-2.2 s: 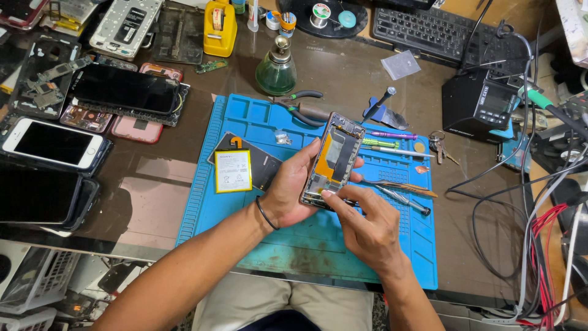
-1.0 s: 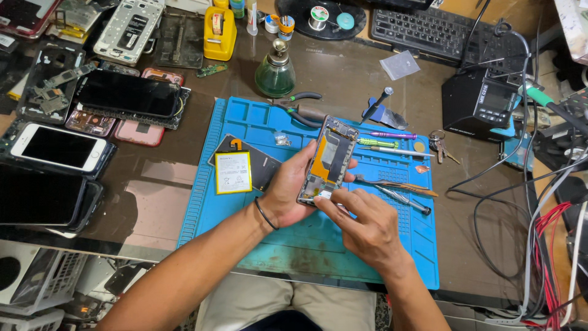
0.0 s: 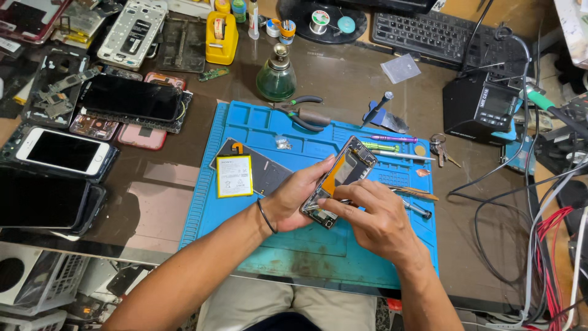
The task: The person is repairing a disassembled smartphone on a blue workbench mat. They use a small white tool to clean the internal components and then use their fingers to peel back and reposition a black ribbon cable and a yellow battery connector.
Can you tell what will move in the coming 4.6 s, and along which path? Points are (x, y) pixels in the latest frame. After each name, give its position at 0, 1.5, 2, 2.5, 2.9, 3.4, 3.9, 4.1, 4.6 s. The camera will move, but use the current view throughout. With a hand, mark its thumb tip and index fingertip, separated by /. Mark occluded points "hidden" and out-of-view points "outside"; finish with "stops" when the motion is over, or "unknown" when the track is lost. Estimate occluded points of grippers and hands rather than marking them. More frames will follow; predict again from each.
opened smartphone with orange ribbon cable: (338, 181) (337, 202) (340, 202) (339, 207) (340, 199) (319, 165) (317, 158) (317, 157) (321, 160)
left hand: (340, 161)/(368, 161) (350, 180)/(357, 202) (351, 181)/(366, 200) (354, 184)/(363, 208) (348, 178)/(365, 191) (311, 142)/(339, 156) (308, 136)/(337, 147) (308, 136)/(337, 146) (310, 138)/(344, 150)
right hand: (346, 205)/(323, 209) (338, 217)/(322, 211) (331, 220)/(322, 212) (334, 222)/(329, 212) (337, 214)/(331, 204) (377, 191)/(371, 190) (380, 192)/(373, 192) (375, 198)/(368, 199) (366, 209)/(381, 219)

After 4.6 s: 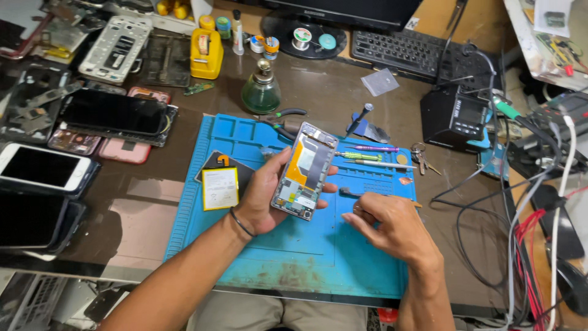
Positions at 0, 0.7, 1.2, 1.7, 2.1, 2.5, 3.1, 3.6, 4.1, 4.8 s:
opened smartphone with orange ribbon cable: (305, 171) (312, 170) (321, 180) (324, 195) (330, 207) (330, 210) (324, 228) (322, 237) stops
left hand: (294, 150)/(327, 160) (309, 169)/(310, 134) (321, 178)/(328, 159) (318, 169)/(350, 189) (329, 187)/(352, 204) (326, 193)/(345, 209) (328, 207)/(344, 229) (330, 211)/(340, 240) (329, 220)/(346, 249) (328, 218)/(347, 244)
right hand: (351, 218)/(366, 228) (348, 219)/(347, 215) (326, 243)/(347, 225) (349, 217)/(334, 201) (343, 223)/(326, 213) (348, 218)/(318, 211) (330, 224)/(311, 213) (328, 225)/(308, 218) (334, 230)/(317, 226) (335, 229)/(319, 223)

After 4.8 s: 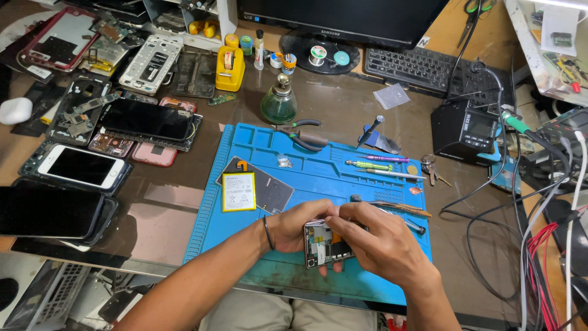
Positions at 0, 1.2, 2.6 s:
opened smartphone with orange ribbon cable: (333, 241) (357, 213) (316, 222)
small thin white strip: (318, 222) (368, 189) (442, 274)
left hand: (340, 222)/(358, 248) (306, 167)/(357, 197) (302, 166)/(345, 174)
right hand: (347, 230)/(332, 224) (370, 201)/(367, 186) (371, 242)/(371, 241)

